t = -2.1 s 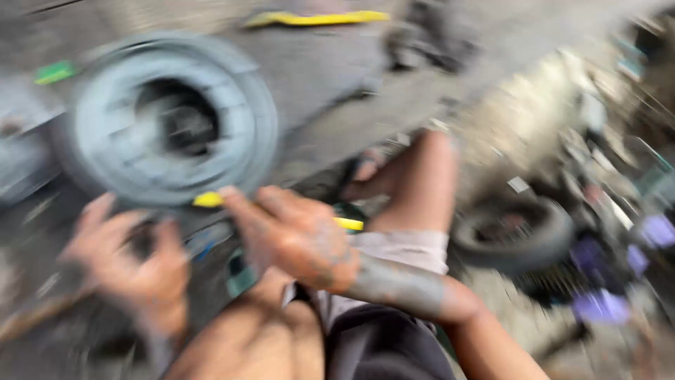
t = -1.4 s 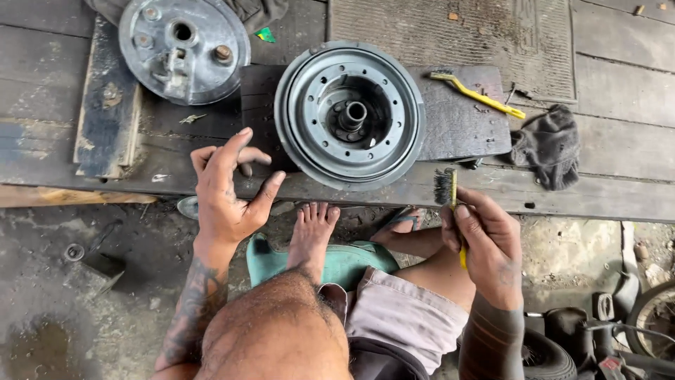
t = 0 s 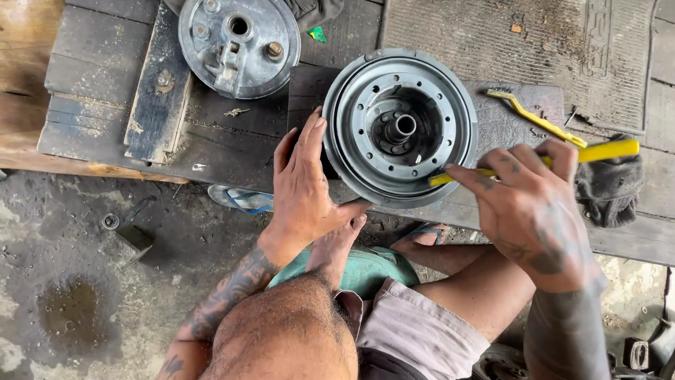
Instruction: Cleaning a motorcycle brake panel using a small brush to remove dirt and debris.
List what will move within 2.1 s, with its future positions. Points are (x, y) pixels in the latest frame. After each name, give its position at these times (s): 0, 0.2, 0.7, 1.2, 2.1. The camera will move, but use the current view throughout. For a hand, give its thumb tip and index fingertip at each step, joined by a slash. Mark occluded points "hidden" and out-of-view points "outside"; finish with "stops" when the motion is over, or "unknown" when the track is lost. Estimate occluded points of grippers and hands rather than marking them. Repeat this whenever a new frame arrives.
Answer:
yellow-handled wire brush: (533, 164) (501, 147) (532, 38) (550, 18) (444, 84)
right hand: (479, 177)/(445, 166) (445, 180)/(419, 171) (443, 77)/(429, 86) (463, 36)/(467, 46) (405, 102)/(409, 110)

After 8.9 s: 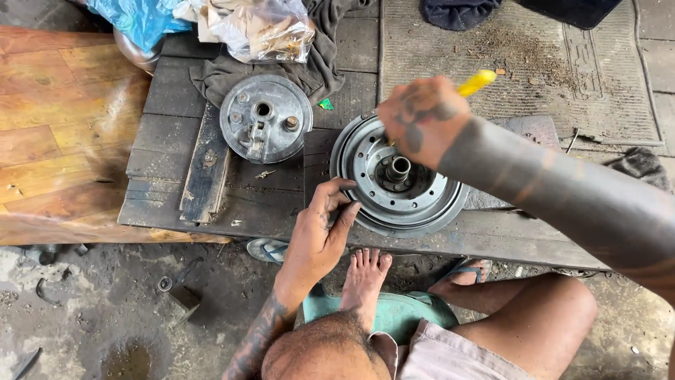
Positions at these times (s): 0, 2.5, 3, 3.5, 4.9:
yellow-handled wire brush: (438, 109) (485, 117) (456, 127) (447, 133) (438, 128)
left hand: (353, 204)/(352, 180) (301, 181)/(295, 165) (307, 185)/(300, 167) (323, 180)/(312, 160) (390, 226)/(348, 147)
right hand: (428, 87)/(434, 94) (405, 158)/(448, 164) (425, 134)/(455, 137) (419, 122)/(431, 112) (410, 145)/(395, 142)

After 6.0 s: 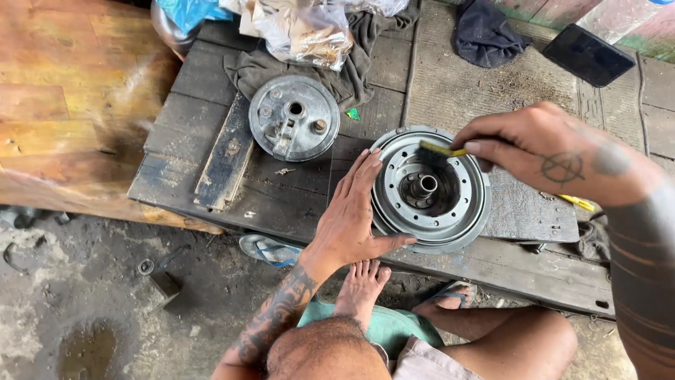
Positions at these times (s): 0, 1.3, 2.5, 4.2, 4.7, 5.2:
yellow-handled wire brush: (512, 156) (557, 204) (563, 121) (460, 232) (444, 122) (434, 115)
left hand: (413, 239)/(379, 162) (402, 216)/(360, 153) (348, 185)/(323, 152) (346, 185)/(324, 152) (369, 191)/(349, 154) (387, 200)/(360, 157)
right hand: (460, 152)/(442, 160) (493, 191)/(500, 206) (510, 176)/(522, 177) (450, 226)/(460, 233) (417, 140)/(431, 148) (414, 138)/(426, 139)

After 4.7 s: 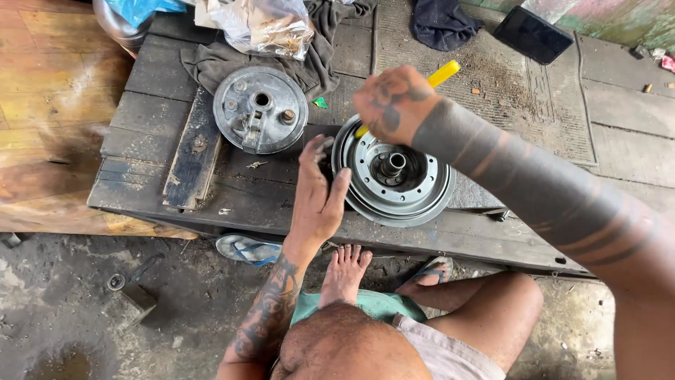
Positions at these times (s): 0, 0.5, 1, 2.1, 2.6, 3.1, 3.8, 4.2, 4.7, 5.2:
yellow-handled wire brush: (407, 99) (395, 93) (483, 111) (426, 85) (488, 96) (397, 86) (484, 242) (507, 216) (521, 206) (515, 209)
left hand: (342, 169)/(319, 135) (360, 177)/(330, 138) (360, 179)/(328, 136) (359, 177)/(336, 154) (362, 176)/(335, 155) (361, 177)/(334, 154) (375, 194)/(359, 159) (394, 228)/(381, 173) stops
right hand: (384, 119)/(398, 126) (380, 117)/(392, 117) (435, 126)/(441, 125) (389, 105)/(390, 102) (451, 107)/(459, 112) (371, 105)/(374, 109) (447, 240)/(445, 228) (472, 205)/(473, 200) (472, 202)/(473, 199) (466, 207)/(465, 204)

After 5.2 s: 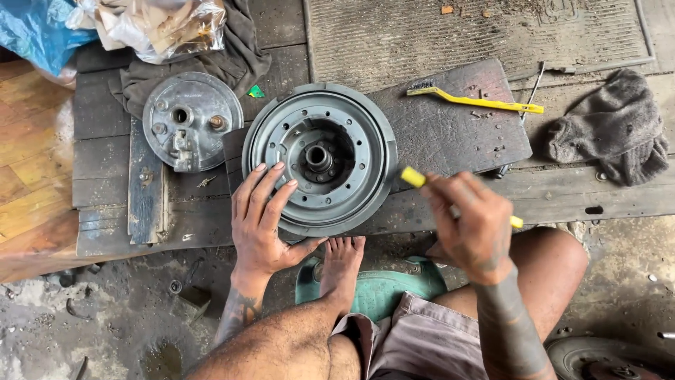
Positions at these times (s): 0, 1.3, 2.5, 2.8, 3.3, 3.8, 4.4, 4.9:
yellow-handled wire brush: (461, 198) (443, 168) (650, 113) (616, 125) (576, 136) stops
yellow-handled wire brush: (476, 101) (476, 101) (476, 101) (476, 101) (500, 111) (435, 164) (510, 119) (475, 160)
left hand: (330, 236)/(297, 182) (311, 230)/(291, 174) (303, 228)/(291, 172) (329, 240)/(319, 195) (330, 230)/(317, 190) (328, 230)/(320, 191) (318, 224)/(317, 189) (287, 222)/(295, 182)
right hand: (415, 196)/(412, 193) (404, 185)/(399, 175) (608, 109)/(603, 90) (597, 103)/(592, 80) (483, 120)/(481, 117) (411, 189)/(413, 175) (481, 133)/(495, 127) (442, 174)/(451, 166)

